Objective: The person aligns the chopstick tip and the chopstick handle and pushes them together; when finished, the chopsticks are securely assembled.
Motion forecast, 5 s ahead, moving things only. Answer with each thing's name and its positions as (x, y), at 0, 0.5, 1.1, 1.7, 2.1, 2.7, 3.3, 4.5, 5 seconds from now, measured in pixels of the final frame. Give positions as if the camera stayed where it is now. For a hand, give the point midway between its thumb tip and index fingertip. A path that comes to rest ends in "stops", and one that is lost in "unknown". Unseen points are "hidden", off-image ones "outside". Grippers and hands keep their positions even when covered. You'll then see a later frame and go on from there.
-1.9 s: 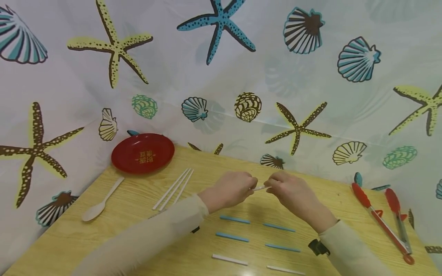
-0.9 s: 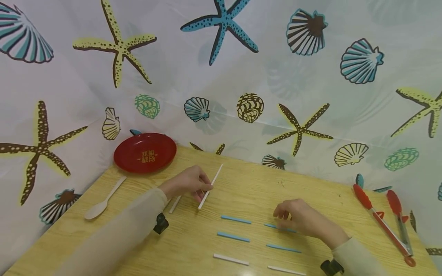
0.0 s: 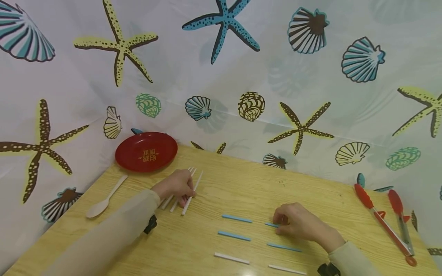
blue chopstick handle: (237, 219) (237, 219) (237, 219) (237, 219) (237, 219) (240, 221) (241, 220) (249, 191) (251, 190)
blue chopstick tip: (276, 226) (276, 226) (276, 226) (276, 226) (276, 226) (276, 225) (275, 226) (278, 194) (272, 192)
left hand: (186, 189) (185, 188) (209, 187) (227, 203) (227, 205) (229, 209) (227, 210) (236, 187) (238, 187)
right hand: (258, 219) (259, 218) (259, 218) (258, 218) (258, 217) (258, 217) (258, 216) (259, 189) (256, 188)

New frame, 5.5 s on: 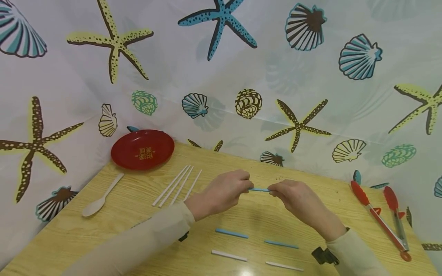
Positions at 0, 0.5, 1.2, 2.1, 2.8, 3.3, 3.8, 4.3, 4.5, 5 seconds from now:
blue chopstick handle: (250, 189) (251, 191) (255, 192) (212, 205) (197, 209) (193, 209) (190, 210) (192, 206) stops
blue chopstick tip: (267, 190) (265, 192) (264, 190) (225, 180) (211, 184) (205, 185) (202, 183) stops
left hand: (234, 185) (234, 185) (237, 189) (208, 191) (194, 192) (190, 192) (187, 192) (202, 194) (217, 210) (227, 229)
right hand: (254, 187) (253, 189) (254, 186) (249, 210) (258, 234) stops

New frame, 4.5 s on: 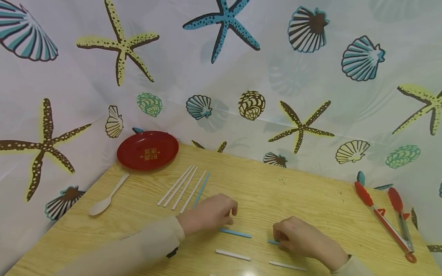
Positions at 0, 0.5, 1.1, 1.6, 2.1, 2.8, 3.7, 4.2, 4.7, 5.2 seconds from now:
blue chopstick handle: (236, 233) (240, 234) (240, 234) (244, 217) (253, 197) (253, 193) (253, 199) (253, 201) (231, 205) (217, 205)
blue chopstick tip: (278, 243) (278, 243) (278, 242) (284, 225) (276, 196) (271, 195) (267, 197) (268, 194) (249, 177) (230, 178)
left hand: (221, 210) (230, 229) (225, 224) (231, 209) (238, 192) (238, 189) (238, 195) (239, 199) (225, 192) (212, 191)
right hand: (260, 233) (260, 233) (260, 232) (264, 215) (259, 192) (256, 191) (253, 193) (251, 191) (249, 206) (261, 236)

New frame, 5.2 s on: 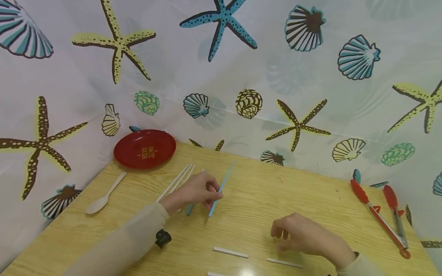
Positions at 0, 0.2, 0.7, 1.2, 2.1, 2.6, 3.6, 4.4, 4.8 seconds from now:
blue chopstick handle: (215, 203) (210, 203) (203, 208) (200, 208) (200, 206) (206, 196) stops
blue chopstick tip: (227, 176) (222, 178) (213, 183) stops
white chopstick handle: (231, 252) (231, 252) (231, 252) (231, 252) (231, 252) (231, 252) (236, 248) (234, 210) (247, 196)
white chopstick tip: (285, 263) (285, 263) (285, 263) (285, 263) (285, 263) (285, 263) (280, 259) (284, 220) (277, 200)
left hand: (210, 189) (205, 190) (198, 194) (196, 193) (195, 193) (216, 212) (222, 240) (223, 206) (234, 193)
right hand: (258, 234) (262, 240) (263, 244) (263, 246) (264, 247) (263, 248) (263, 248) (264, 214) (258, 198)

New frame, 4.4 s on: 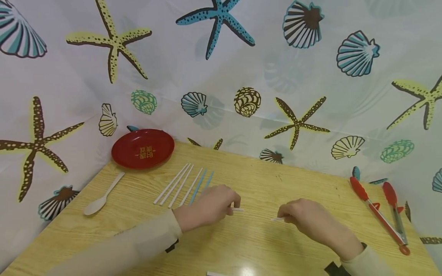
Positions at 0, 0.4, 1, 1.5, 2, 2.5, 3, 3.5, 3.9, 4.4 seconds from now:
white chopstick handle: (233, 209) (246, 195) (250, 196) (253, 196) (253, 197) (251, 198) (255, 198) (233, 194) (217, 205) (212, 208)
white chopstick tip: (282, 219) (275, 200) (269, 198) (267, 198) (265, 198) (262, 198) (260, 197) (250, 176) (234, 179) (221, 182)
left hand: (222, 205) (233, 192) (238, 193) (237, 191) (235, 192) (233, 194) (235, 193) (225, 189) (216, 189) (208, 191)
right hand: (264, 213) (258, 197) (255, 195) (254, 194) (253, 195) (251, 195) (249, 194) (245, 206) (247, 235) (251, 260)

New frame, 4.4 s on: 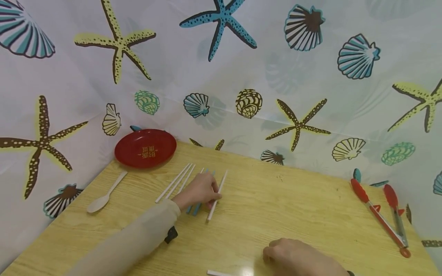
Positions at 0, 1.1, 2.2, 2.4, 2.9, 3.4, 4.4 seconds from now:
white chopstick handle: (220, 274) (220, 274) (220, 274) (223, 274) (231, 274) (238, 274) (239, 215)
left hand: (209, 191) (205, 193) (221, 236) (217, 250) (217, 257) (223, 262) (227, 207)
right hand: (251, 260) (252, 262) (259, 260) (260, 260) (259, 262) (258, 263) (262, 213)

